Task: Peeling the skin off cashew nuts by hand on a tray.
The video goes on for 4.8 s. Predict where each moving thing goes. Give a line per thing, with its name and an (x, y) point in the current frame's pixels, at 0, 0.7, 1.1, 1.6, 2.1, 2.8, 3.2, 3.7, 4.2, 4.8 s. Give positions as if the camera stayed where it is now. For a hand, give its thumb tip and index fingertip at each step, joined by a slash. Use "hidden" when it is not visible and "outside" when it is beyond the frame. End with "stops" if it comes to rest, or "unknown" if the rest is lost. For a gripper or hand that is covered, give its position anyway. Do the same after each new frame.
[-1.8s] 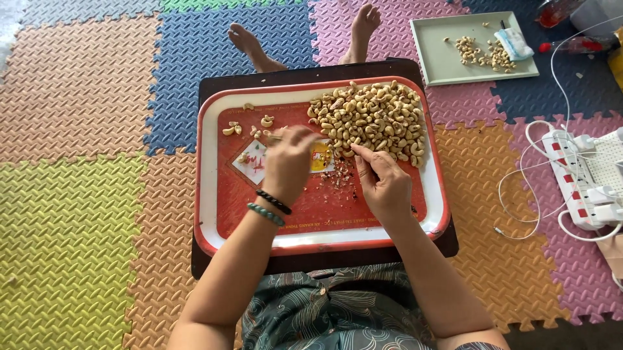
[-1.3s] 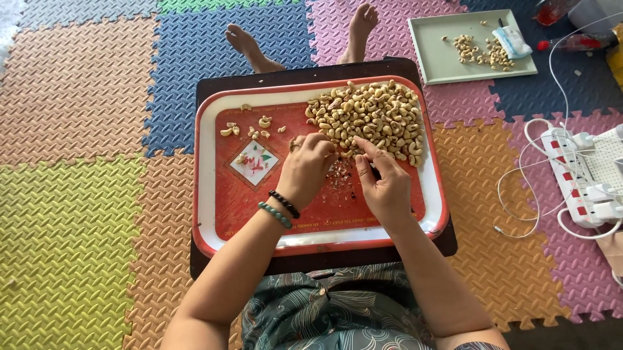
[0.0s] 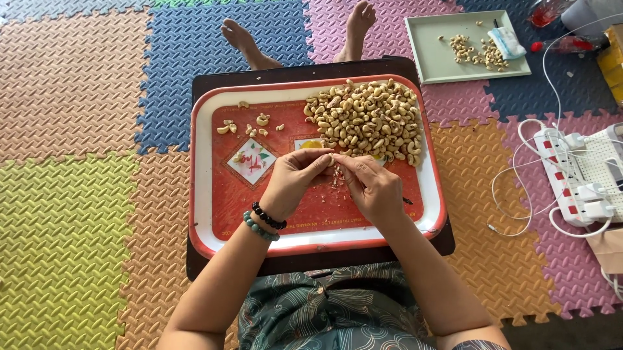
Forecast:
small black-handled knife: (364, 181) (362, 181) (362, 180) (364, 179) (363, 178) (374, 171) (367, 177) (363, 178) stops
curved pale cashew nut: (331, 157) (331, 159) (331, 160) (329, 156) (329, 154) (241, 112) stops
pale cashew nut: hidden hidden hidden hidden hidden (329, 143) (330, 147) (330, 157) (330, 160) (330, 162)
right hand: (344, 167)/(336, 159) (343, 167)/(337, 159) (342, 167)/(337, 158) (341, 166)/(336, 155) (342, 166)/(336, 153) (359, 157)/(354, 145) (342, 163)/(339, 149) (339, 167)/(337, 152) (334, 172)/(334, 155) (332, 170)/(331, 155)

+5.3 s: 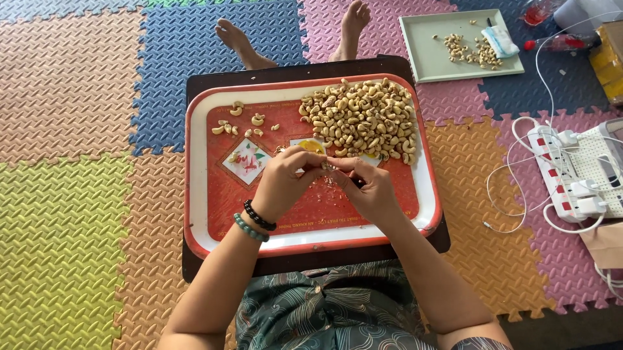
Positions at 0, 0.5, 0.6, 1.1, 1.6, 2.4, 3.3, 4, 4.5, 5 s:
small black-handled knife: (357, 181) (356, 182) (356, 181) (356, 180) (357, 179) (356, 182) (362, 178) (371, 173) (368, 175) (362, 178)
pale cashew nut: (325, 165) (323, 167) (323, 166) (325, 161) (326, 162) (323, 165) (319, 166) (289, 146) (267, 132) (267, 132)
pale cashew nut: hidden hidden hidden hidden hidden hidden hidden hidden (309, 149) (329, 161)
left hand: (325, 168)/(323, 160) (324, 175)/(323, 165) (325, 174)/(325, 165) (325, 170)/(322, 154) (325, 163)/(325, 157) (322, 173)/(320, 162) (310, 166)/(319, 164) (290, 130)/(298, 127) (317, 148)/(315, 142) (330, 167)/(330, 154)
right hand: (328, 172)/(328, 158) (330, 172)/(325, 165) (331, 167)/(326, 162) (331, 171)/(330, 154) (333, 173)/(331, 157) (330, 170)/(324, 159) (340, 165)/(334, 156) (352, 158)/(349, 147) (349, 159)/(344, 146) (337, 164)/(333, 152)

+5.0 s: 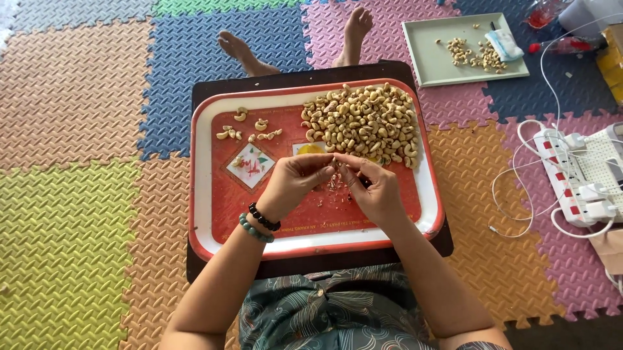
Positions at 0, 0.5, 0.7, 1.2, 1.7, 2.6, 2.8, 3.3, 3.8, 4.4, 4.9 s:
left hand: (333, 169)/(333, 156) (328, 173)/(328, 161) (329, 171)/(330, 161) (322, 162)/(326, 152) (329, 168)/(329, 152) (329, 166)/(330, 147) (332, 169)/(331, 149) (331, 172)/(331, 153) (329, 169)/(331, 152) (327, 167)/(328, 154) (332, 169)/(330, 152)

